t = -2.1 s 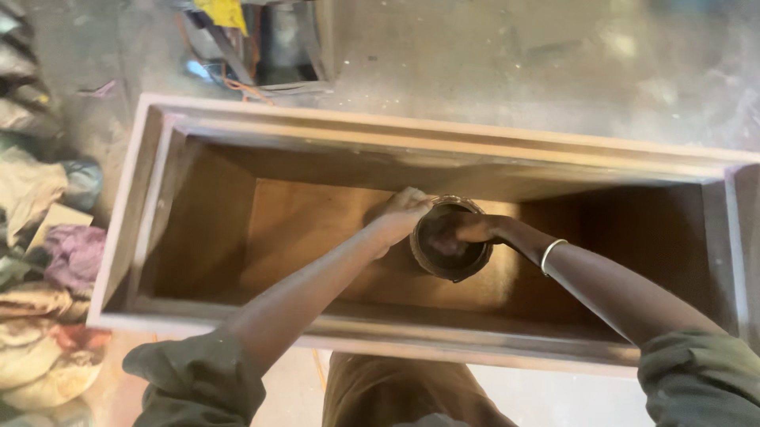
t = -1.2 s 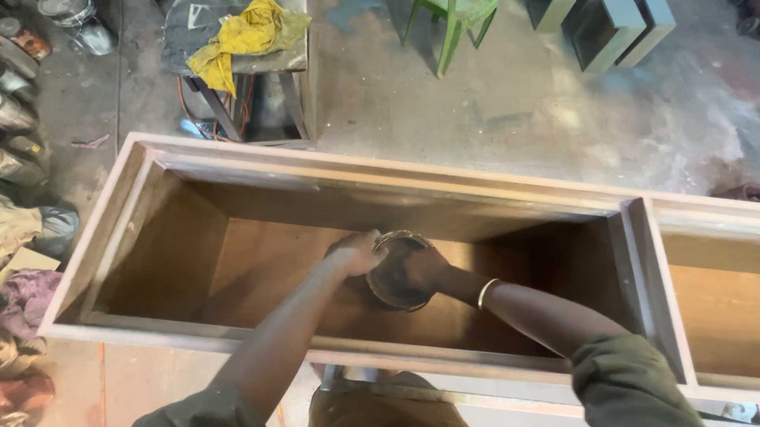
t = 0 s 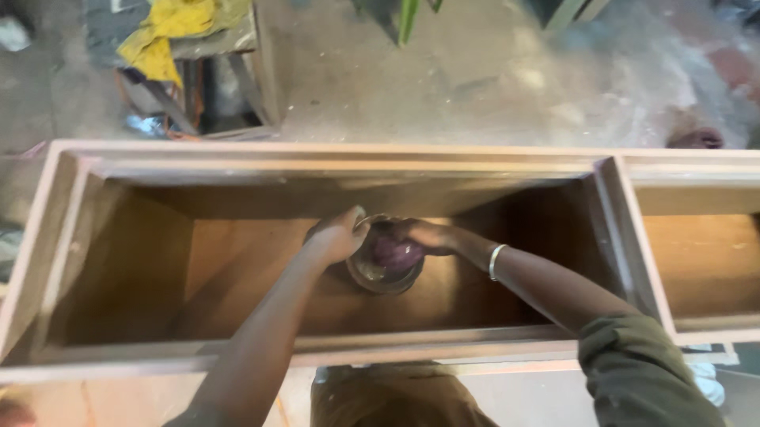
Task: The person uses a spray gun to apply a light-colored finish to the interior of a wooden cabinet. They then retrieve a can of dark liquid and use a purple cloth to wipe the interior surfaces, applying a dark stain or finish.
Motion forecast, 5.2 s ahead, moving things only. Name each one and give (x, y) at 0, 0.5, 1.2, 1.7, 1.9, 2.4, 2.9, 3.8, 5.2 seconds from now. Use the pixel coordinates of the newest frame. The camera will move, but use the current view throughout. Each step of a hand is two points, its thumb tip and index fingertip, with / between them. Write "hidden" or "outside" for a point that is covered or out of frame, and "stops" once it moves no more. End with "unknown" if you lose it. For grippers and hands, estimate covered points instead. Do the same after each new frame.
purple striped cloth: (398, 251) (396, 250) hidden hidden hidden (395, 246) (401, 237) hidden (423, 211)
left hand: (367, 227)/(361, 220) (363, 221)/(354, 212) (361, 228)/(354, 224) (360, 230)/(353, 226) (361, 228)/(353, 224) (358, 223)/(352, 217) (356, 223)/(354, 219) (364, 224)/(359, 219) (323, 248)/(323, 234)
right hand: (397, 236)/(386, 236) (382, 239)/(374, 235) (378, 258)/(365, 251) (378, 249)/(386, 251) (384, 251)/(392, 251) (390, 243)/(379, 232) (397, 239)/(386, 230) (391, 258)/(388, 248) (422, 183)/(406, 193)

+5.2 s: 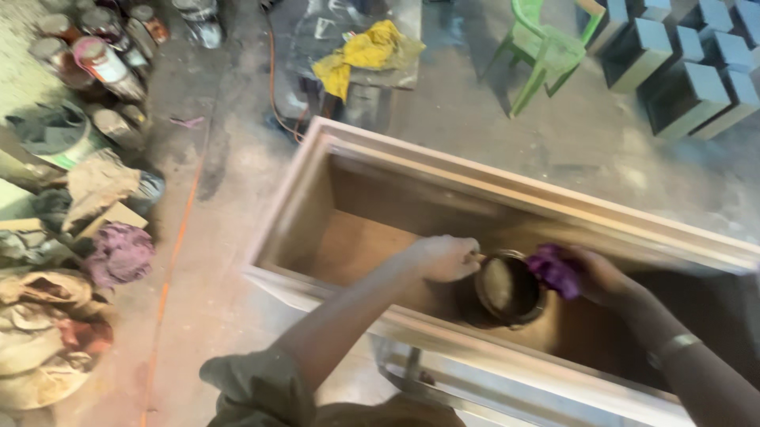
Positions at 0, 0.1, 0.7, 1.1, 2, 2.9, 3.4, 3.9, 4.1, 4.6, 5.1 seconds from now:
purple striped cloth: (553, 270) (573, 259) (188, 140) (183, 128) outside outside outside outside outside outside outside
left hand: (476, 265)/(472, 254) (463, 252)/(462, 239) (164, 145)/(178, 139) (168, 160)/(173, 155) (181, 27)/(190, 30) outside outside outside outside outside outside
right hand: (566, 246)/(539, 248) (598, 234)/(561, 231) (206, 120)/(194, 108) (186, 111)/(180, 116) outside outside outside outside outside outside outside

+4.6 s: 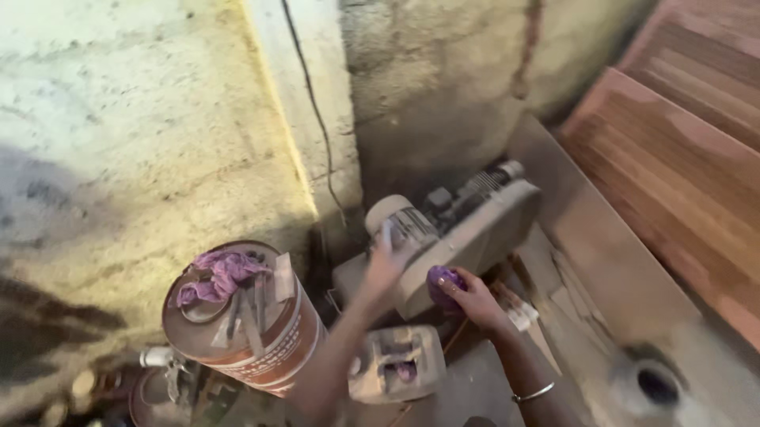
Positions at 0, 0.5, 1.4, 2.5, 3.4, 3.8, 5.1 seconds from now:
purple striped cloth: (445, 287) (443, 255) (440, 248) (522, 232) outside outside hidden
left hand: (413, 239)/(394, 217) (353, 30)/outside (359, 12)/outside (523, 131)/(503, 119) outside outside unknown
right hand: (444, 280)/(441, 274) (441, 247)/(435, 246) (444, 238)/(432, 240) (527, 226)/(506, 219) (512, 415)/(508, 411) outside unknown

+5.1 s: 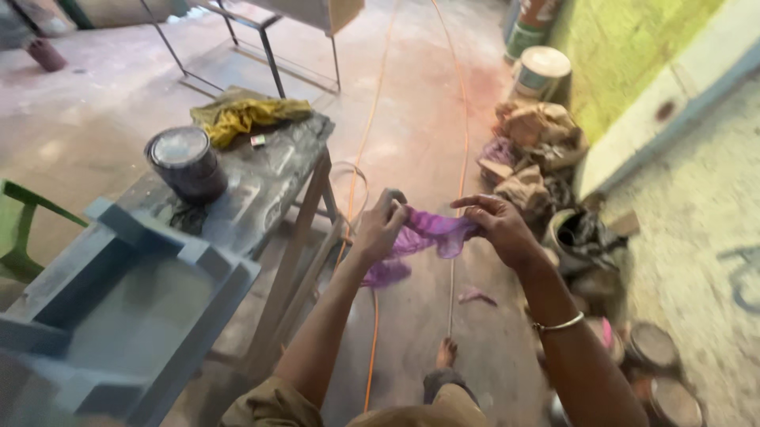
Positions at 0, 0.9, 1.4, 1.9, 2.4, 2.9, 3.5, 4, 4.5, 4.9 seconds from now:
purple striped cloth: (418, 240) (440, 25) (389, 31) (381, 12) outside outside outside outside outside outside
left hand: (404, 209)/(400, 202) outside outside outside outside outside outside outside (410, 8)/(411, 17) outside
right hand: (469, 212)/(455, 208) (501, 5)/outside (447, 51)/(438, 59) (456, 32)/(450, 42) outside outside outside outside outside outside

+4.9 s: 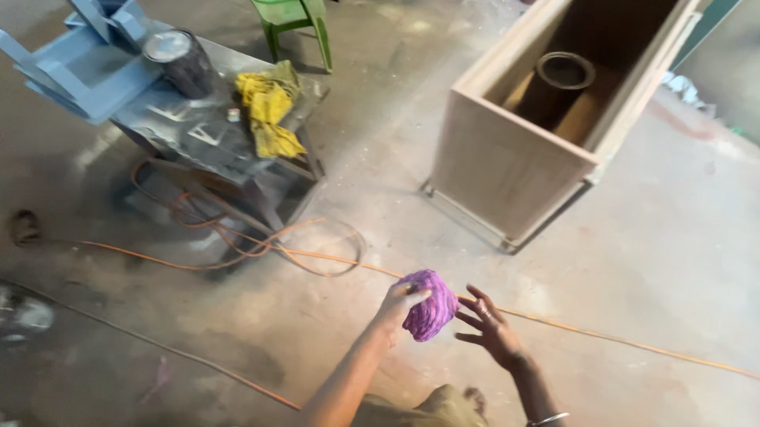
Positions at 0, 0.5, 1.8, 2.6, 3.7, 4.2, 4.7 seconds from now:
purple striped cloth: (429, 305) (571, 300) (695, 62) (576, 54) hidden (591, 20) (604, 26)
left hand: (432, 295)/(437, 291) (548, 282)/(554, 287) (686, 72)/(662, 68) (597, 39)/(584, 43) (581, 22)/(574, 25) (589, 27)/(576, 32) (623, 27)/(605, 33)
right hand: (477, 303)/(463, 292) (592, 289)/(585, 267) (712, 58)/(688, 55) (582, 63)/(573, 66) (585, 55)/(571, 67) (583, 24)/(568, 36) (612, 33)/(597, 37)

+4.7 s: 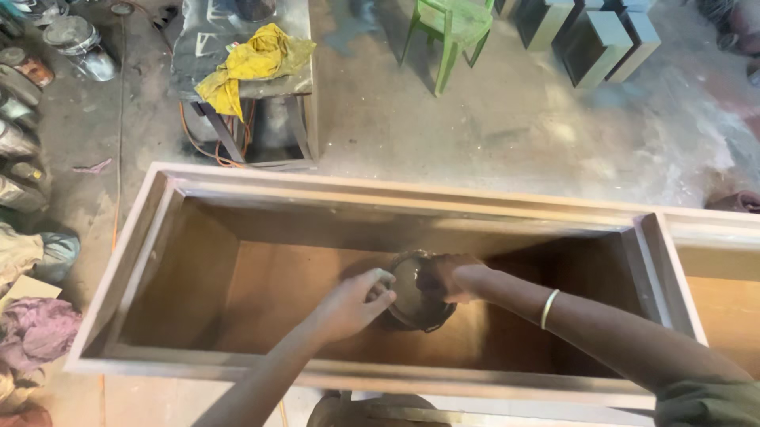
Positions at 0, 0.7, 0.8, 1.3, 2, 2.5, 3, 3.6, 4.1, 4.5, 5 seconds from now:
purple striped cloth: (435, 280) (468, 301) (483, 296) (287, 312) (211, 346) (228, 312) (259, 251) (326, 225) (270, 219) (501, 229) (349, 227)
left hand: (392, 299)/(390, 285) (382, 303)/(380, 285) (378, 295)/(375, 279) (163, 278)/(189, 265) (70, 308)/(139, 289) (124, 249)/(182, 239) (162, 231)/(214, 225) (186, 201)/(223, 199) (199, 212)/(222, 205) (289, 241)/(300, 245) (369, 345)/(373, 340)
right hand: (422, 295)/(420, 282) (445, 304)/(455, 310) (462, 300)/(463, 301) (299, 330)/(272, 301) (227, 355)/(194, 363) (248, 321)/(218, 310) (270, 261)/(248, 246) (350, 250)/(308, 220) (271, 236)/(260, 218) (499, 241)/(509, 232) (351, 240)/(346, 224)

